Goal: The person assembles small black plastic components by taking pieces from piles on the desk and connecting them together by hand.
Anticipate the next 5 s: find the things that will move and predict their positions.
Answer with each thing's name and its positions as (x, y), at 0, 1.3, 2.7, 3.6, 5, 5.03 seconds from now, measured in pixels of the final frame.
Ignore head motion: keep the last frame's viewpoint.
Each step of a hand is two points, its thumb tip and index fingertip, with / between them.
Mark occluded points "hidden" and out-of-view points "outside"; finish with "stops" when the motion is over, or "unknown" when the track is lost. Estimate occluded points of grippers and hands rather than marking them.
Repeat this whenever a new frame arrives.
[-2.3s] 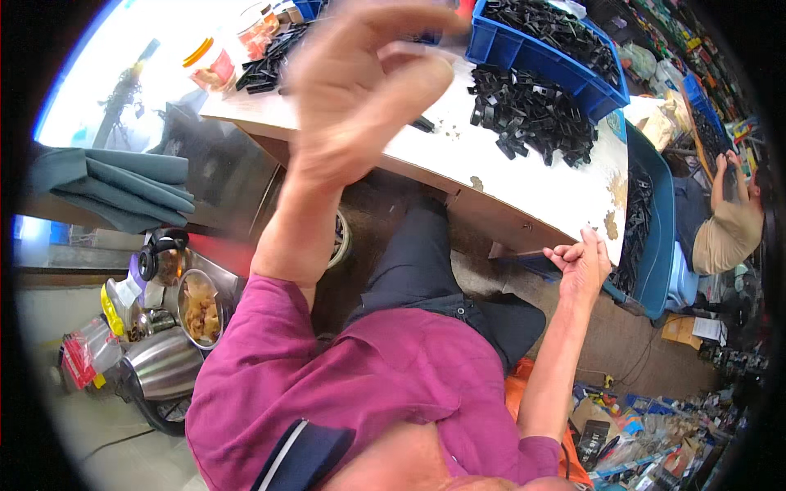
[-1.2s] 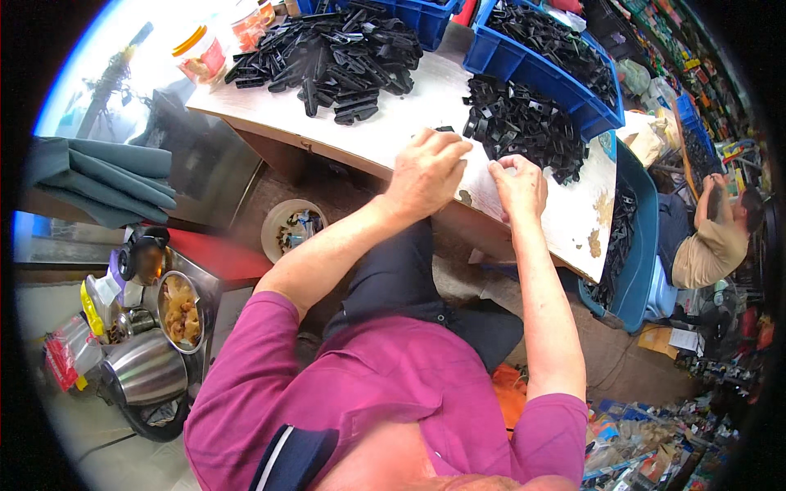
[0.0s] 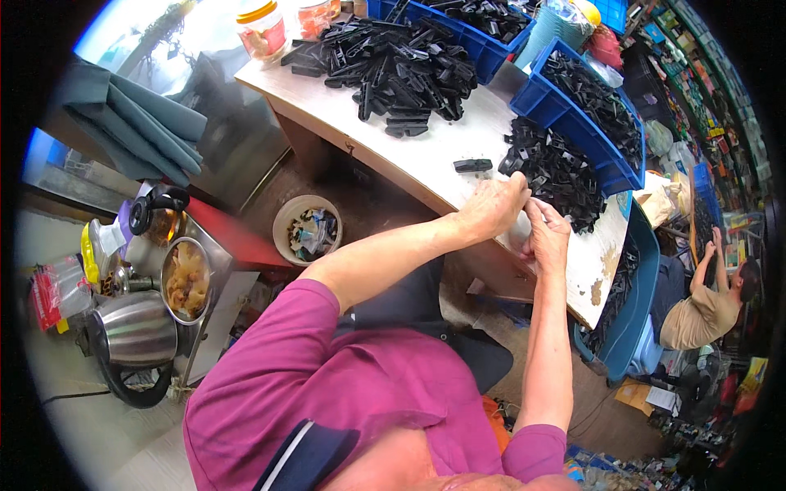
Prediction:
long black plastic piece: (473, 164) (521, 218) hidden hidden hidden hidden
left hand: (524, 196)/(519, 191) (519, 215)/(514, 213) (499, 165)/(505, 160) (524, 190)/(532, 183) (419, 142)/(423, 131) (424, 144)/(428, 134)
right hand: (531, 201)/(526, 200) (557, 218)/(539, 228) (642, 286)/(628, 287) (533, 202)/(526, 207) (553, 219)/(539, 238) (553, 219)/(539, 239)

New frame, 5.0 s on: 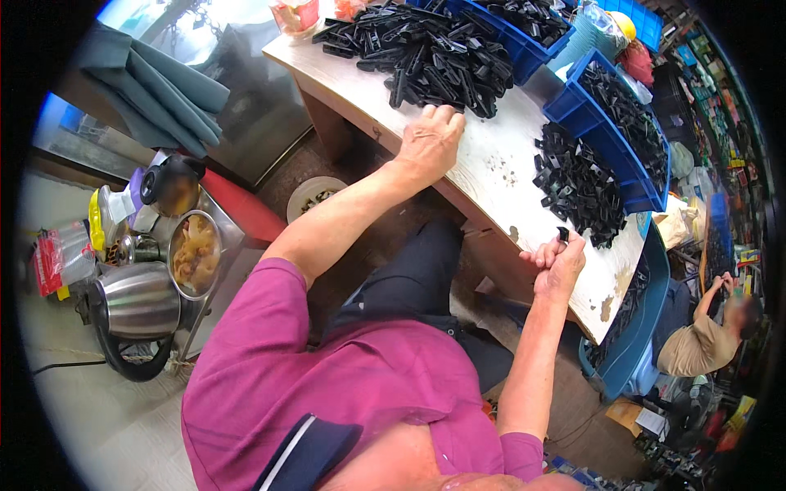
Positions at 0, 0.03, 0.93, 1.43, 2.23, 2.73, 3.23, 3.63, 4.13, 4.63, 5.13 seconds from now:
long black plastic piece: hidden hidden (500, 161) (520, 193) (580, 239) (606, 261) hidden hidden hidden hidden hidden
long black plastic piece: (397, 90) (397, 90) (397, 90) (397, 90) (397, 90) (397, 90) (397, 90) (397, 90) (397, 90) (387, 79) (477, 146)
left hand: (449, 136)/(454, 125) (454, 139)/(459, 129) (494, 149)/(484, 147) (519, 197)/(517, 186) (560, 228)/(557, 222) (537, 178)/(540, 168) (548, 179)/(543, 169) (558, 207)/(553, 203) (532, 191)/(530, 178) (387, 90)/(386, 76) (468, 150)/(468, 145)
right hand: (574, 230)/(559, 249) (575, 230)/(559, 249) (577, 232)/(557, 246) (580, 235)/(558, 250) (572, 238)/(556, 238) (616, 273)/(601, 276) (632, 279)/(622, 279) (571, 207)/(556, 214) (568, 213)/(552, 224) (573, 215)/(557, 235) (574, 216)/(557, 233)

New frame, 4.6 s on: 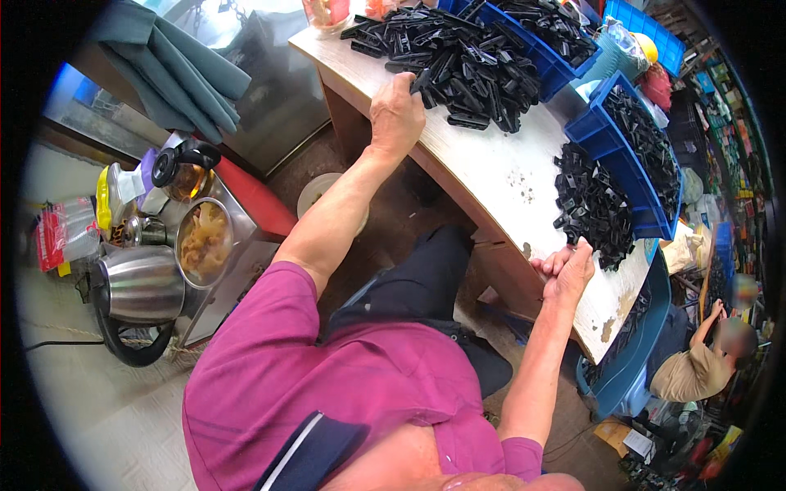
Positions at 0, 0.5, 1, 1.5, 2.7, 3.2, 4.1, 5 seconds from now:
long black plastic piece: (418, 83) (501, 161) (535, 178) hidden (562, 242) (568, 250) stops
left hand: (416, 94)/(415, 80) (491, 163)/(492, 158) (526, 186)/(539, 173) (532, 198)/(548, 190) (556, 228)/(547, 233) (562, 240)/(554, 243) (565, 241)/(557, 242) (558, 232)/(549, 239)

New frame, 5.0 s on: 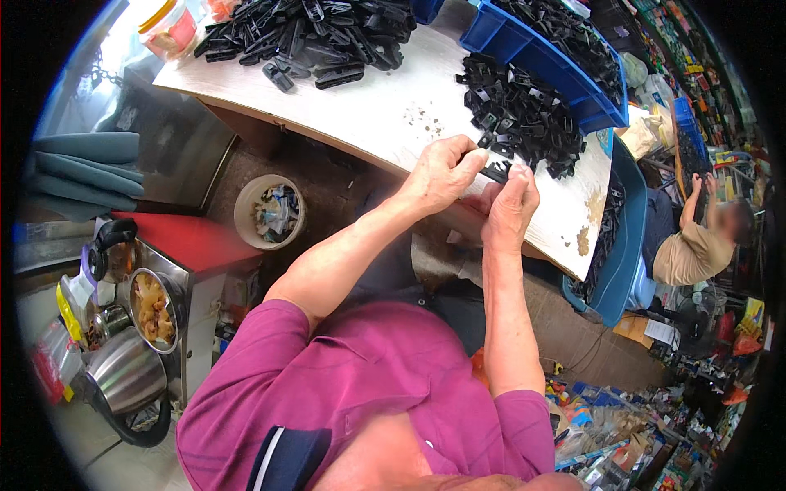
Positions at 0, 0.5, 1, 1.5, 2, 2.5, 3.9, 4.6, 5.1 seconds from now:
long black plastic piece: (494, 174) (555, 187) (598, 199) hidden hidden hidden hidden hidden hidden
long black plastic piece: (278, 77) (278, 77) (278, 77) (278, 77) (278, 77) (286, 77) (507, 186) (508, 187) (521, 196)
small black plastic clip: hidden hidden hidden (509, 153) (528, 185) (530, 180) (521, 178) (521, 182) hidden
left hand: (483, 156)/(476, 166) (503, 168)/(494, 170) (481, 140)/(480, 134) (504, 157)/(503, 140) (457, 149)/(457, 126) (289, 90)/(282, 78) (502, 161)/(489, 172) (497, 159)/(491, 164) (519, 176)/(511, 178)
right hand: (520, 168)/(502, 178) (517, 168)/(506, 179) (611, 208)/(592, 215) (547, 164)/(526, 171) (538, 171)/(523, 191) (544, 175)/(525, 188) (535, 178)/(520, 192) (537, 183)/(520, 195) (535, 192)/(524, 202)

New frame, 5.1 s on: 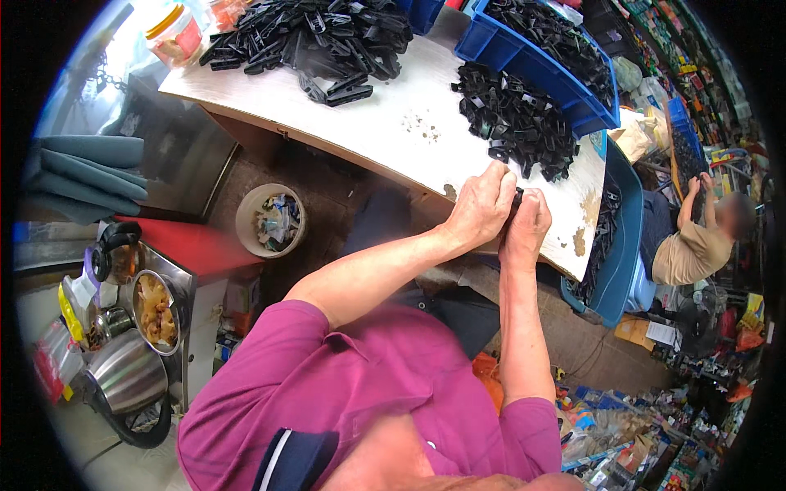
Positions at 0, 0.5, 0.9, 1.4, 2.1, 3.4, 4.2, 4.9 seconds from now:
long black plastic piece: (349, 96) (349, 96) (349, 96) (349, 96) (349, 96) (349, 96) (349, 96) (388, 111)
right hand: (530, 193)/(519, 204) (535, 190)/(519, 192) (529, 194)/(518, 176) (537, 193)/(516, 189) (539, 188)/(518, 197) (541, 188)/(525, 193) (530, 188)/(512, 203) (532, 188)/(516, 204)

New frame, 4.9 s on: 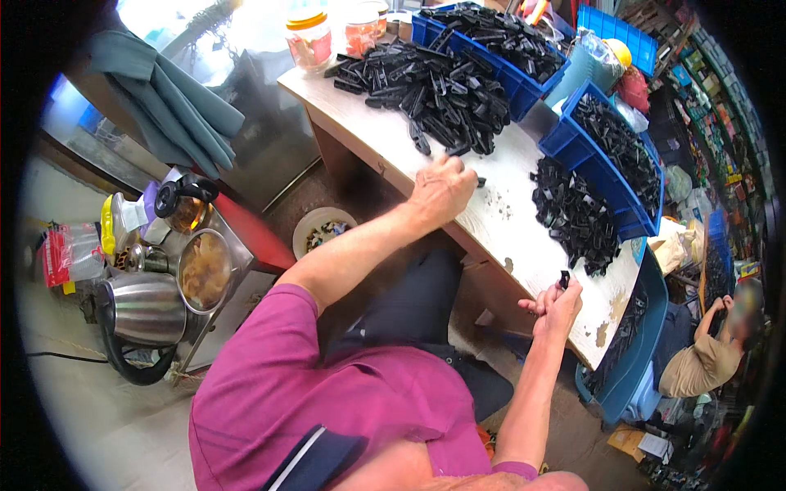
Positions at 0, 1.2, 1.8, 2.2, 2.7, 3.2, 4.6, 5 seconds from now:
long black plastic piece: (476, 182) (527, 239) (553, 280) (555, 286) (612, 300) hidden hidden hidden
long black plastic piece: hidden (460, 154) (460, 154) (460, 154) (479, 169) (497, 183) (501, 196) (501, 196)
left hand: (468, 184)/(466, 181) (519, 231)/(512, 225) (551, 261)/(545, 263) (557, 268)/(553, 266) (473, 170)/(471, 157) (479, 181)/(485, 178) (546, 255)/(549, 244) (546, 251)/(545, 250)
right hand: (574, 278)/(558, 288) (579, 278)/(559, 288) (573, 281)/(558, 283) (565, 287)/(551, 294) (624, 310)/(607, 312) (594, 277)/(590, 287) (557, 267)/(548, 281) (556, 260)/(543, 270)

